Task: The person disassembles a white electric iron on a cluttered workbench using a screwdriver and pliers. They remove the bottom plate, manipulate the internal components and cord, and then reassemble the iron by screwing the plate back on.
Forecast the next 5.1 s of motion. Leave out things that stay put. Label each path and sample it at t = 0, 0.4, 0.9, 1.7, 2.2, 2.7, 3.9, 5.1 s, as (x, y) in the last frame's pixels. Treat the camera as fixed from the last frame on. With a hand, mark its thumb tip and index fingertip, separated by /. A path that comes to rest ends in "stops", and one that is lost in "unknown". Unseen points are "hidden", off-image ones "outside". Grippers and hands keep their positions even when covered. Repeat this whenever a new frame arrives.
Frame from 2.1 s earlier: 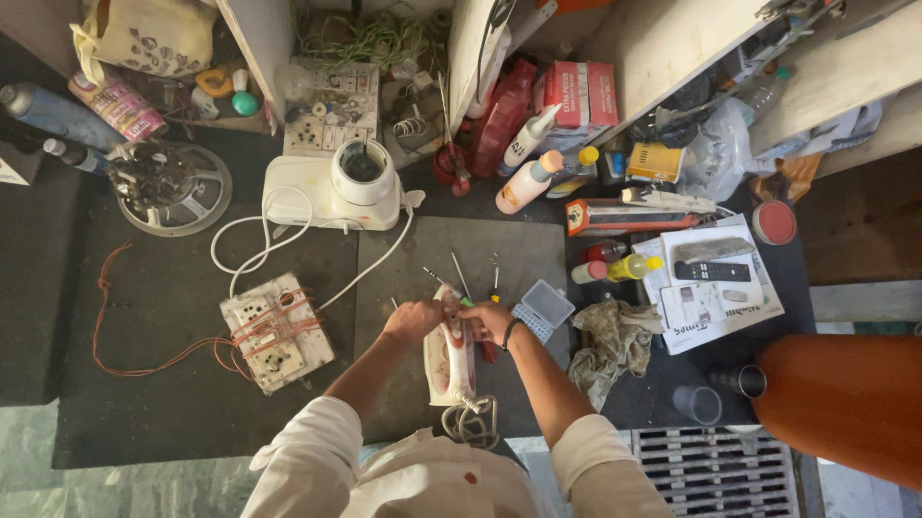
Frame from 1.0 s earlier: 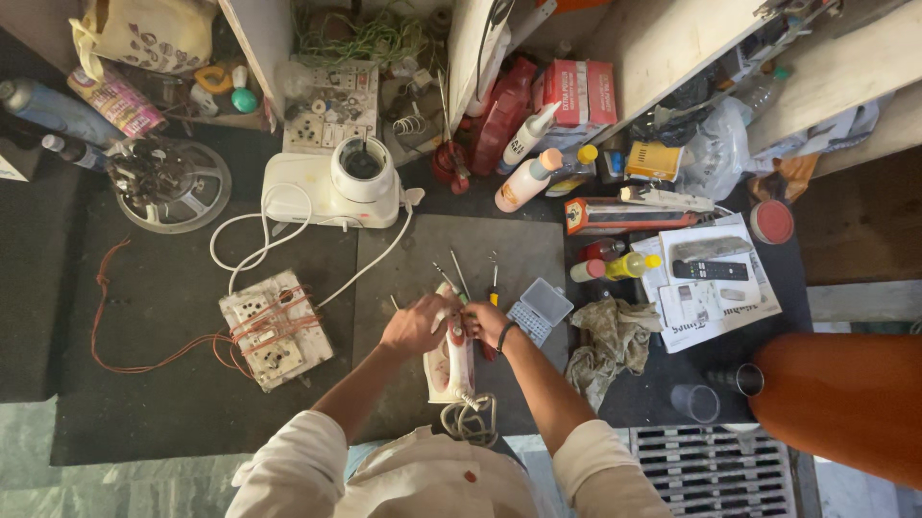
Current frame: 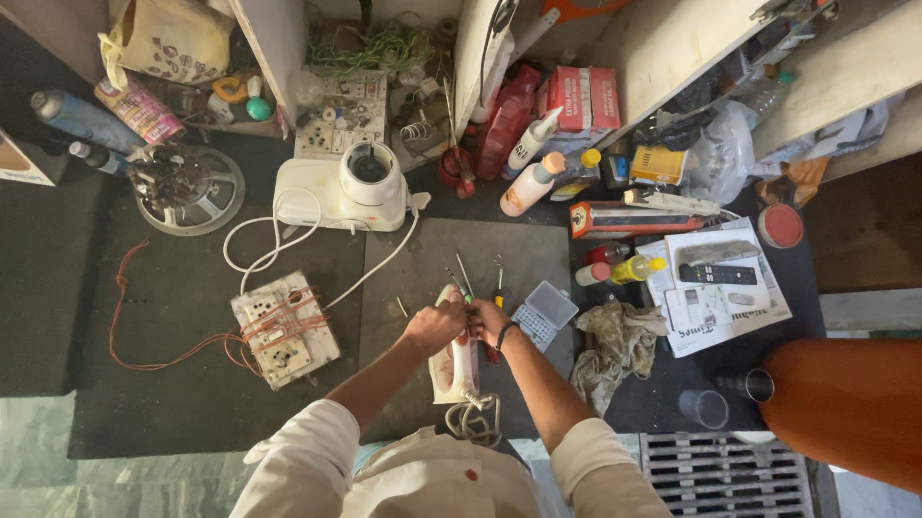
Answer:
green-handled screwdriver: (465, 294) (465, 290) (469, 291) (480, 288) (482, 292) (483, 294) (486, 298) (482, 287)
left hand: (451, 323)/(452, 306) (454, 314)/(451, 305) (458, 311)/(454, 304) (457, 309)/(455, 307) (457, 326)/(457, 318) (454, 324)/(450, 314) (452, 305)/(453, 296) (466, 294)/(461, 292)

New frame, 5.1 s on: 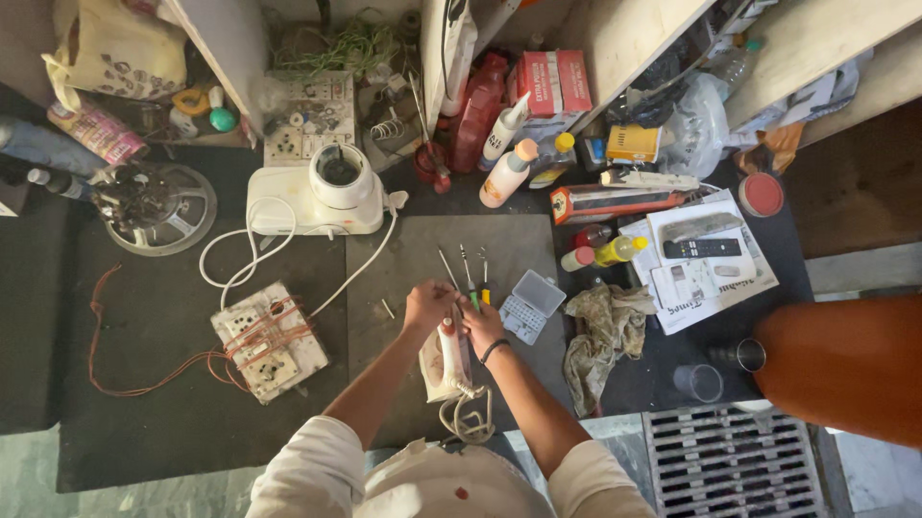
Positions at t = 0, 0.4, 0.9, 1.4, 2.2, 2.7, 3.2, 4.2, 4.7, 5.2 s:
white electric iron: (445, 347) (450, 342) (449, 338) (447, 340) (448, 343) (453, 343) (472, 341) (465, 344) (455, 347) (452, 349)
green-handled screwdriver: (471, 285) (495, 267) (480, 249) (490, 252) (467, 329) (480, 322) (504, 324) (505, 317) (495, 316) (486, 316)
left hand: (455, 293)/(450, 291) (450, 296)/(444, 289) (440, 303)/(440, 299) (444, 321)/(433, 324) (445, 352)/(452, 354) (434, 344)/(433, 339) (447, 349)/(439, 343) (445, 348)/(447, 338) (444, 364)/(422, 331) (437, 368)/(420, 331)
right hand: (463, 299)/(456, 300) (484, 270)/(492, 283) (474, 252)/(486, 259) (479, 257)/(492, 267) (446, 350)/(452, 341) (470, 344)/(473, 344) (493, 341)/(498, 343) (478, 332)/(483, 322) (474, 340)/(482, 328) (472, 331)/(483, 334)

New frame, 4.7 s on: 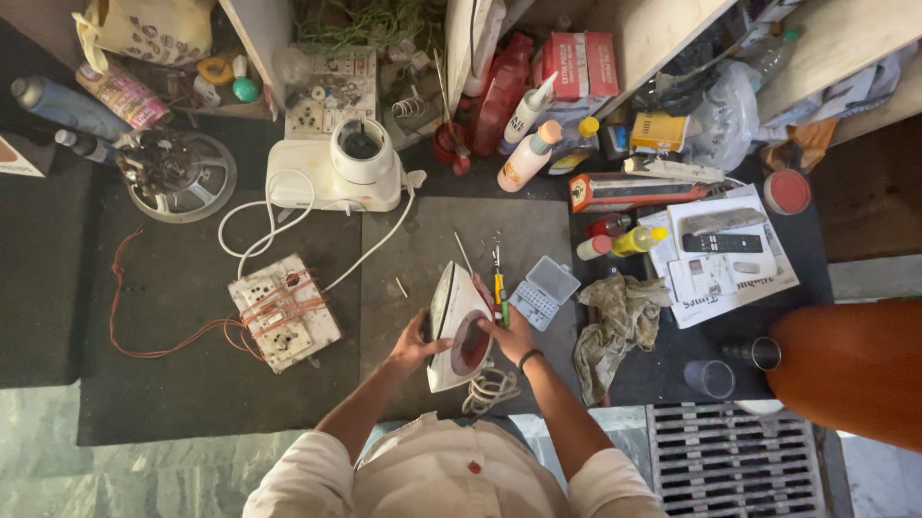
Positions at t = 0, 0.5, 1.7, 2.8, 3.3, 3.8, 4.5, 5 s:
white electric iron: (461, 328) (458, 330) (452, 311) (459, 300) (472, 309) (472, 298) (471, 307) (472, 310)
white plastic iron cover plate: hidden hidden hidden (468, 350) (472, 365) (475, 328) stops
left hand: (450, 344)/(429, 311) (442, 347)/(427, 310) (425, 306)/(437, 311) (453, 310)/(436, 304) (469, 332)/(445, 317) (453, 289)/(451, 295) (465, 295)/(446, 271) (432, 269)/(450, 279)
right hand: (481, 322)/(488, 310) (479, 312)/(489, 316) (475, 316)/(481, 325) (494, 303)/(479, 297) (495, 318)/(487, 314) (497, 281)/(479, 287) (494, 275)/(477, 293) (495, 282)/(480, 298)

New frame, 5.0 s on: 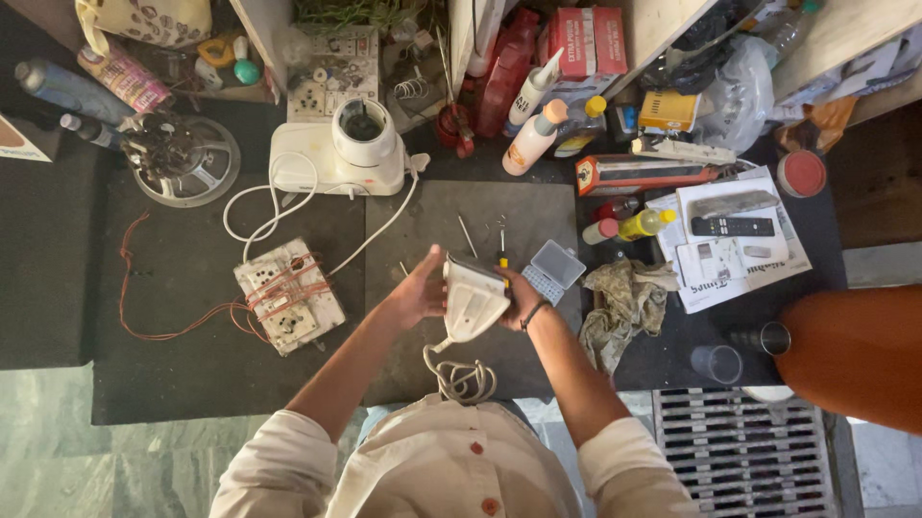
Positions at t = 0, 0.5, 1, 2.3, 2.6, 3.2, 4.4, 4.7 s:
white electric iron: (473, 295) (469, 311) (450, 289) (443, 294) (438, 293) (431, 295) (450, 303) (450, 303)
green-handled screwdriver: hidden hidden (483, 293) (482, 288) (476, 284) (466, 284) (489, 301) (503, 293)
white plastic iron cover plate: (473, 307) (467, 333) hidden hidden hidden hidden hidden hidden
left hand: (431, 253)/(450, 264) (450, 284)/(467, 300) (475, 298)/(421, 254) (459, 305)/(428, 245) (444, 300)/(429, 249) (413, 308)/(411, 306) (462, 305)/(466, 296) (473, 299)/(470, 298)
right hand: (496, 267)/(481, 283) (495, 294)/(493, 305) (482, 282)/(490, 305) (471, 297)/(477, 288) (466, 289)/(477, 300) (457, 291)/(461, 304) (486, 321)/(482, 308) (491, 321)/(498, 305)

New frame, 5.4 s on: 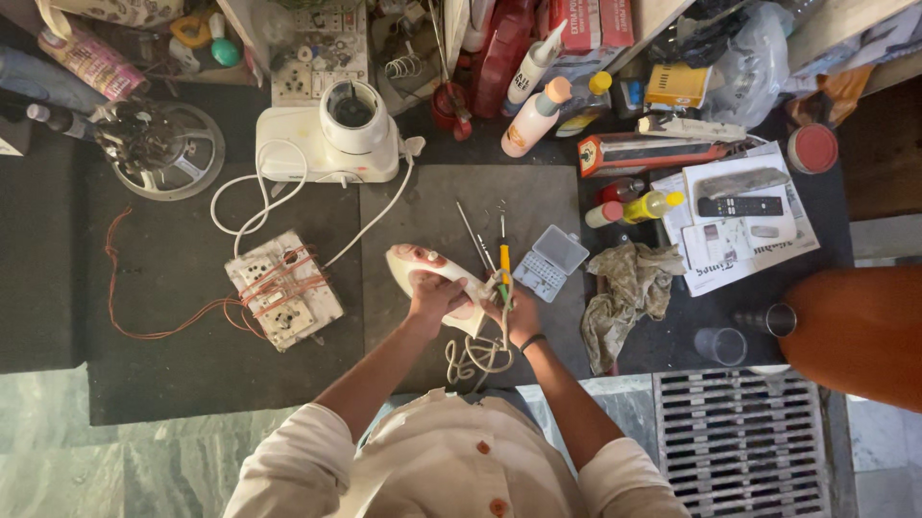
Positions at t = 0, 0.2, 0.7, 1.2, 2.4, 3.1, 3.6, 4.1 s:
white electric iron: (442, 288) (437, 285) (444, 282) (437, 277) (424, 267) (420, 267) (423, 265) (429, 267)
green-handled screwdriver: (498, 275) (499, 282) (498, 286) (498, 291) (527, 231) (502, 242) (512, 327) (423, 314)
white plastic iron cover plate: hidden hidden hidden hidden (499, 222) (479, 223) stops
left hand: (460, 282)/(461, 281) (464, 283)/(464, 282) (465, 279)/(467, 282) (435, 275)/(442, 274) (417, 261)/(428, 261) (420, 261)/(429, 263) (428, 253)/(433, 257) (432, 255)/(437, 259)
right hand: (483, 305)/(491, 281) (488, 302)/(493, 289) (507, 308)/(504, 309) (497, 307)/(493, 302) (517, 252)/(516, 244) (496, 252)/(493, 251) (505, 338)/(502, 334) (420, 325)/(420, 316)

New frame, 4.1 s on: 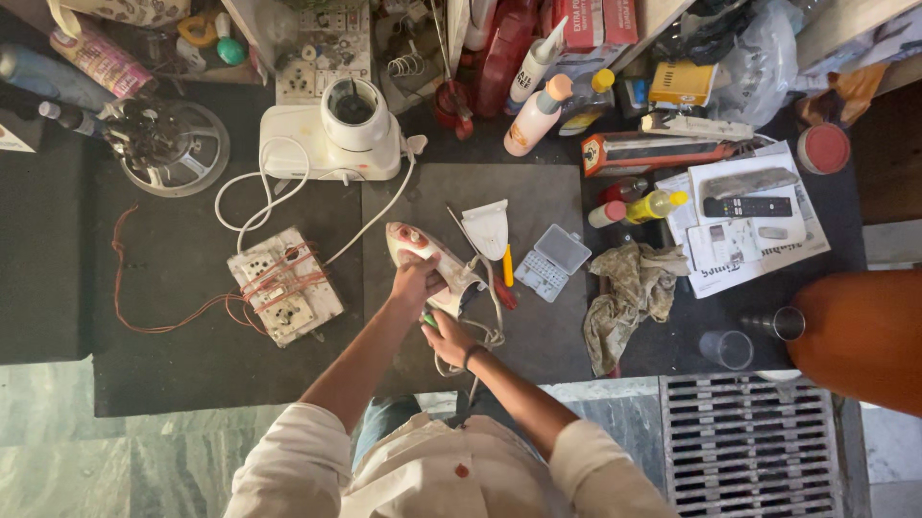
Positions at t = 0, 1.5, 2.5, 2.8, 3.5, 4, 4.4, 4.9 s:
green-handled screwdriver: (425, 315) (380, 307) stops
long red-handled screwdriver: (480, 256) (473, 249) (521, 278) (546, 315) (500, 324) (497, 341) (488, 340) (481, 338)
left hand: (435, 256)/(441, 260) (424, 264)/(431, 261) (424, 258)/(432, 256) (435, 264)/(436, 263) (465, 313)/(470, 318) (477, 301)/(496, 311) (476, 302)/(487, 306) (479, 300)/(489, 306)
right hand: (423, 326)/(423, 317) (486, 289)/(488, 267) (567, 316)/(559, 310) (592, 330)/(588, 319) (518, 333)/(522, 322) (517, 347)/(520, 339) (505, 346)/(507, 337) (504, 342)/(507, 333)

